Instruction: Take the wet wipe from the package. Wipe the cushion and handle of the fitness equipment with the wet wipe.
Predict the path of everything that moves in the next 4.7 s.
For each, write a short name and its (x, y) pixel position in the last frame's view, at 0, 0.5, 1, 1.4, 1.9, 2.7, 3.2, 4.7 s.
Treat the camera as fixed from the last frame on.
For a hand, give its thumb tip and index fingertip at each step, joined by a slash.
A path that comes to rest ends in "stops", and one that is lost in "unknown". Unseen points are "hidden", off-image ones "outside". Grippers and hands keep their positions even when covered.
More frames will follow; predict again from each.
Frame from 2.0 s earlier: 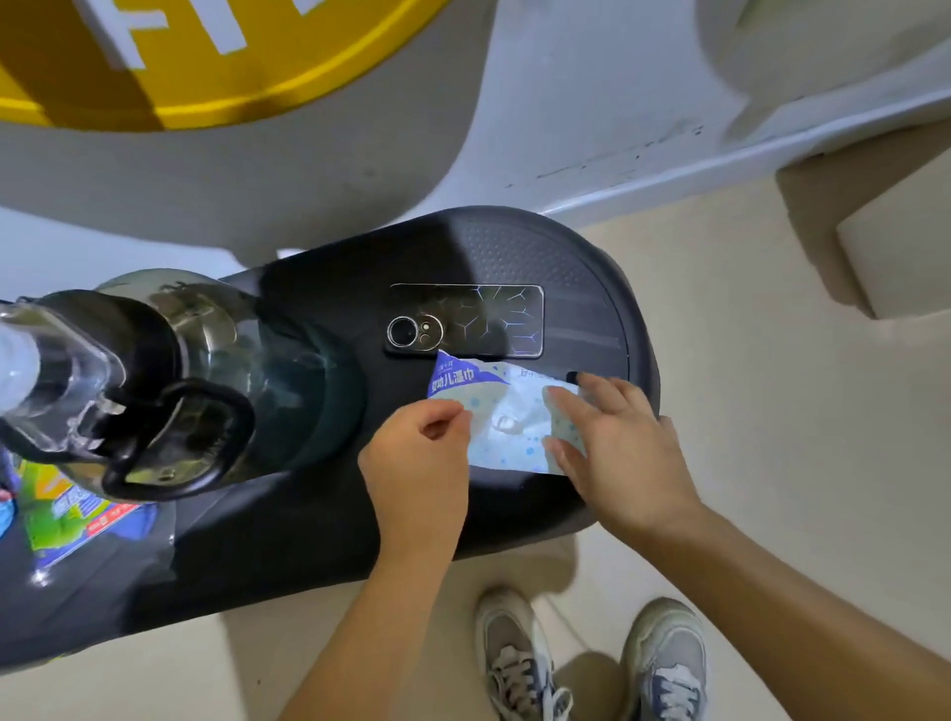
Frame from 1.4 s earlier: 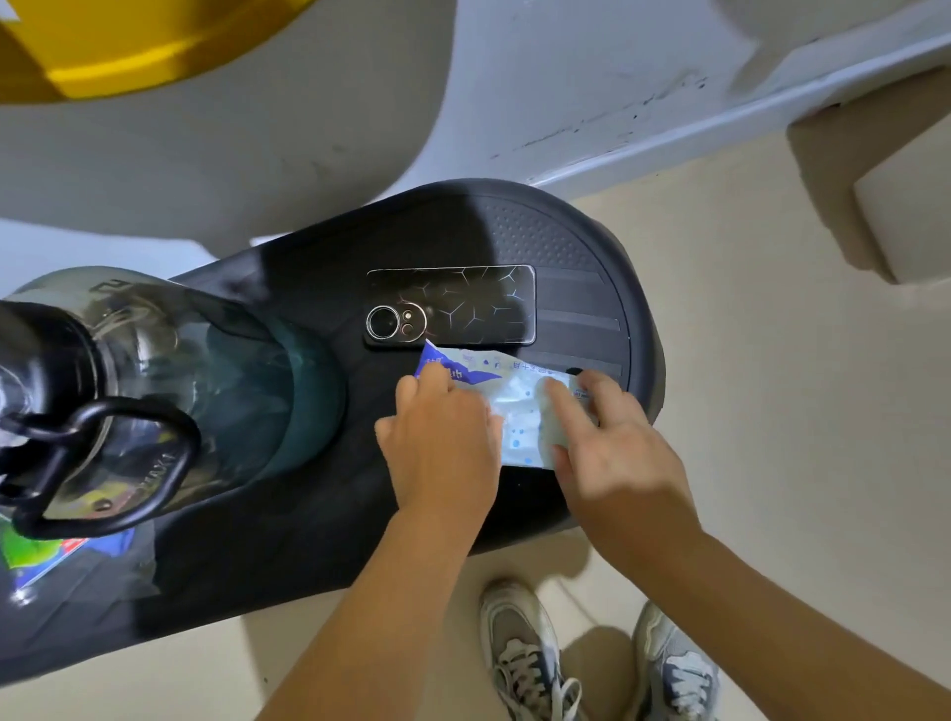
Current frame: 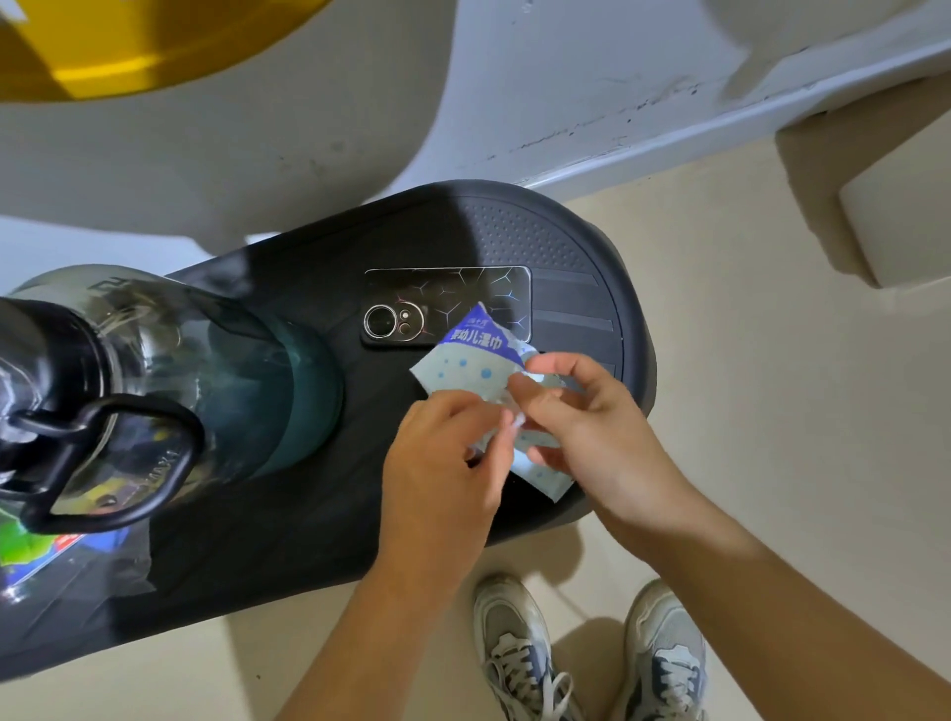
light blue wet wipe package: (495, 398) (496, 400) (507, 393) (498, 370) (500, 390) (505, 399) (504, 404) hidden
white wet wipe: hidden (519, 412) (568, 421) (532, 388) hidden hidden (647, 462) hidden
left hand: (506, 419)/(516, 425) (508, 444)/(501, 376) (523, 443)/(530, 382) (485, 407)/(483, 391) (477, 391)/(472, 380) (498, 449)/(507, 411) (482, 507)/(517, 400) unknown
right hand: (507, 390)/(520, 372) (518, 409)/(513, 390) (582, 417)/(560, 407) (586, 357)/(584, 405) (526, 430)/(464, 367) (586, 457)/(532, 387) (655, 400)/(603, 408) unknown

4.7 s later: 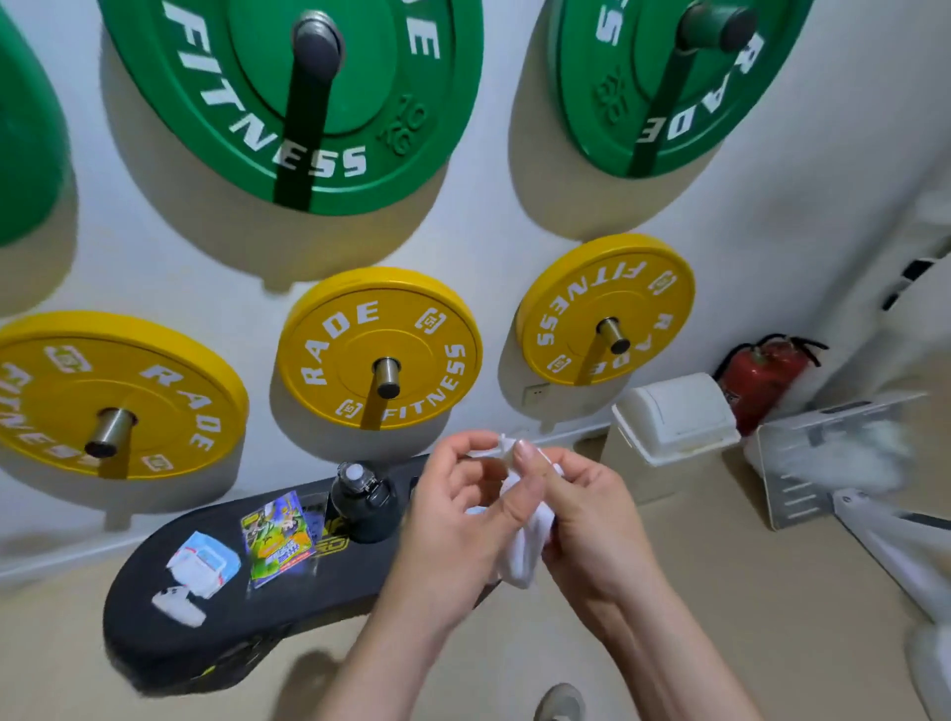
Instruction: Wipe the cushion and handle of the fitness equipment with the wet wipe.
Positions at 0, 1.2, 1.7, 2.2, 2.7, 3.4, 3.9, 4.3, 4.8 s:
white wet wipe: (523, 523) hidden hidden outside outside outside outside outside outside

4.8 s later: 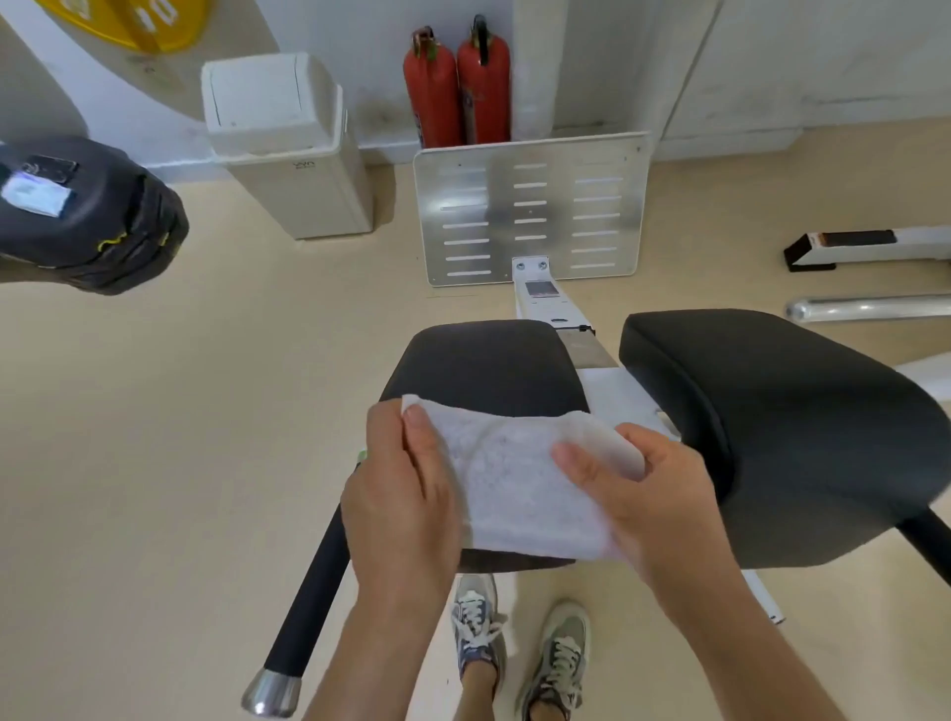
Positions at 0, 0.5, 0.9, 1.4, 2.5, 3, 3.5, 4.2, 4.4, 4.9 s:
white wet wipe: (520, 483) (481, 443) (419, 363) (431, 374) (464, 368) (444, 397) (437, 425) (436, 447) (424, 432) (506, 421)
left hand: (409, 409)/(427, 439) (406, 387)/(408, 405) (354, 403)/(370, 374) (418, 374)/(435, 355) (418, 379)/(418, 357) (399, 376)/(407, 346) (390, 381)/(410, 364) (339, 433)/(363, 420) (356, 451)/(374, 433) (437, 428)/(465, 407)
right hand: (548, 443)/(568, 463) (548, 375)/(574, 334) (414, 387)/(402, 349) (403, 358)/(412, 365) (472, 371)/(474, 335) (437, 399)/(423, 347) (413, 428)/(414, 397) (422, 421)/(435, 378) (410, 401)/(435, 343) (488, 414)/(527, 367)

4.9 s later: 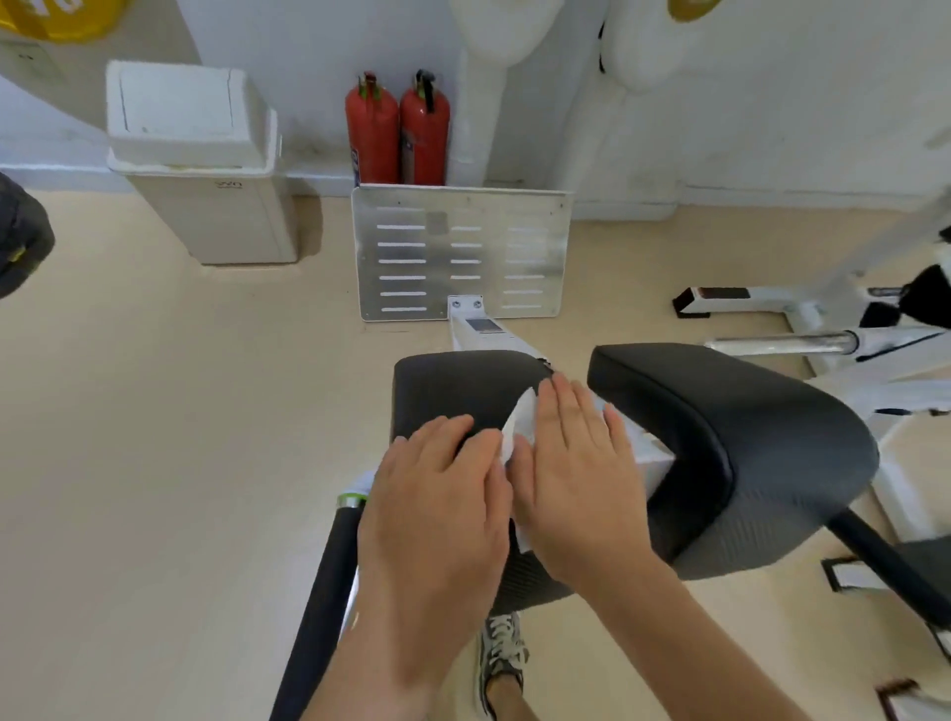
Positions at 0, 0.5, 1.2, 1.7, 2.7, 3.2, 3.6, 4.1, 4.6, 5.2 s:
white wet wipe: (528, 446) (514, 388) (479, 411) (460, 522) (493, 560) (399, 486) (391, 439) (424, 403) (404, 419) (397, 510)
left hand: (481, 454)/(494, 433) (480, 402)/(476, 399) (368, 443)/(389, 398) (393, 608)/(394, 567) (445, 648)/(403, 612) (442, 625)/(414, 585) (397, 605)/(368, 544) (375, 512)/(391, 482) (385, 412)/(384, 385) (309, 564)/(347, 519)
right hand: (518, 438)/(537, 391) (504, 407)/(492, 383) (449, 515)/(421, 436) (471, 619)/(410, 571) (532, 635)/(468, 607) (411, 593)/(400, 549) (359, 580)/(419, 540) (391, 412)/(407, 415) (397, 458)/(365, 409) (383, 484)/(341, 445)

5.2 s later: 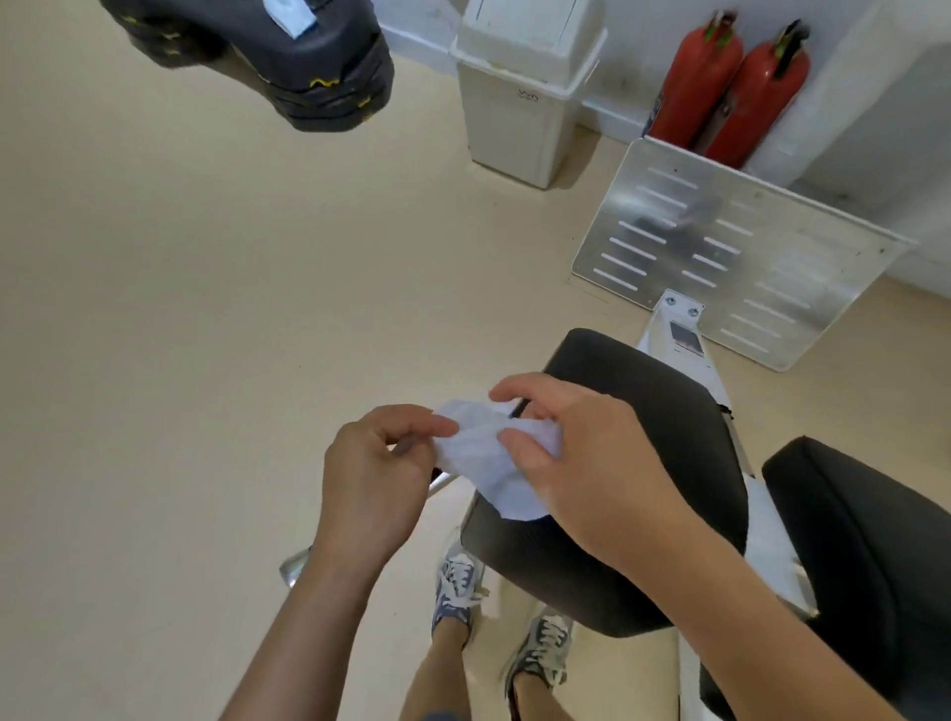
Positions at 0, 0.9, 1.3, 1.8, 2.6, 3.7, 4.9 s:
white wet wipe: (498, 453) (399, 502) (365, 523) (405, 504) (440, 435) (472, 419) (368, 530)
left hand: (415, 443)/(458, 432) (382, 528)/(365, 503) (352, 525)/(355, 529) (396, 464)/(386, 485) (446, 428)/(436, 463) (469, 427)/(479, 419) (337, 493)/(355, 488)
right hand: (499, 426)/(487, 373) (430, 521)/(417, 460) (361, 538)/(370, 541) (417, 494)/(413, 491) (403, 499)/(451, 423) (410, 492)/(463, 425) (380, 527)/(368, 522)

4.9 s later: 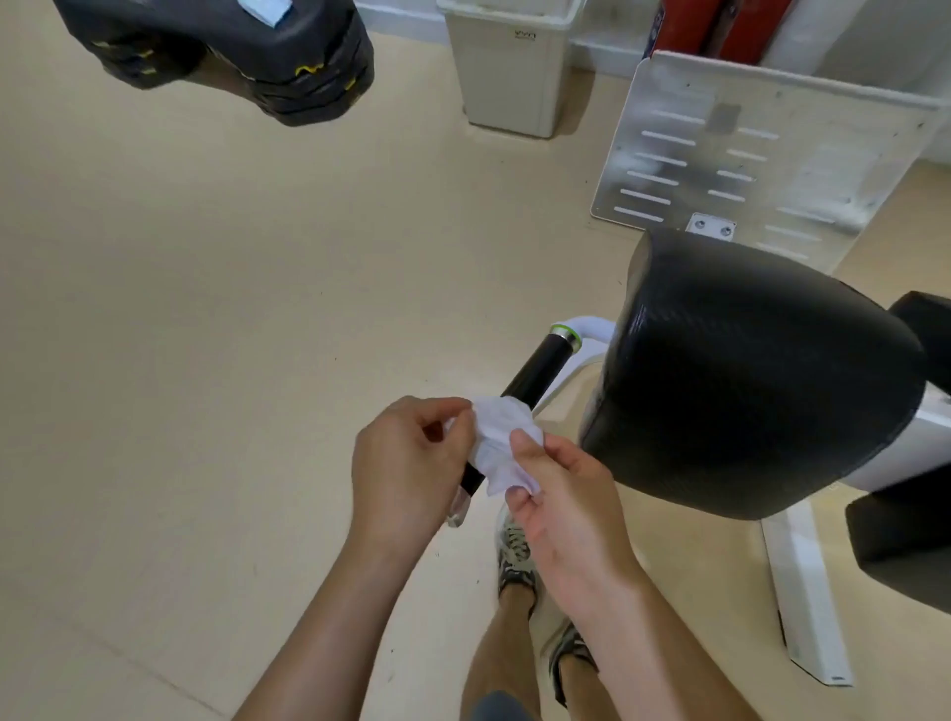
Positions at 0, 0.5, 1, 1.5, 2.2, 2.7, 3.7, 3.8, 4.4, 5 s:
white wet wipe: (501, 442) (494, 461) (466, 468) (433, 517) (427, 507) (448, 449) (498, 434) (504, 441) (465, 511) (431, 491)
left hand: (462, 410)/(479, 402) (480, 431)/(467, 447) (424, 449)/(413, 463) (391, 502)/(411, 485) (408, 476)/(431, 464) (439, 443)/(449, 435) (484, 512)/(490, 431) (488, 474)/(499, 449) (473, 451)/(464, 452) (392, 436)/(426, 439)
right hand: (511, 437)/(498, 435) (507, 458)/(482, 478) (505, 434)/(507, 441) (488, 537)/(475, 490) (456, 513)/(440, 469) (434, 445)/(455, 394) (515, 449)/(500, 458) (523, 447)/(512, 467) (536, 522)/(561, 500) (473, 420)/(439, 441)

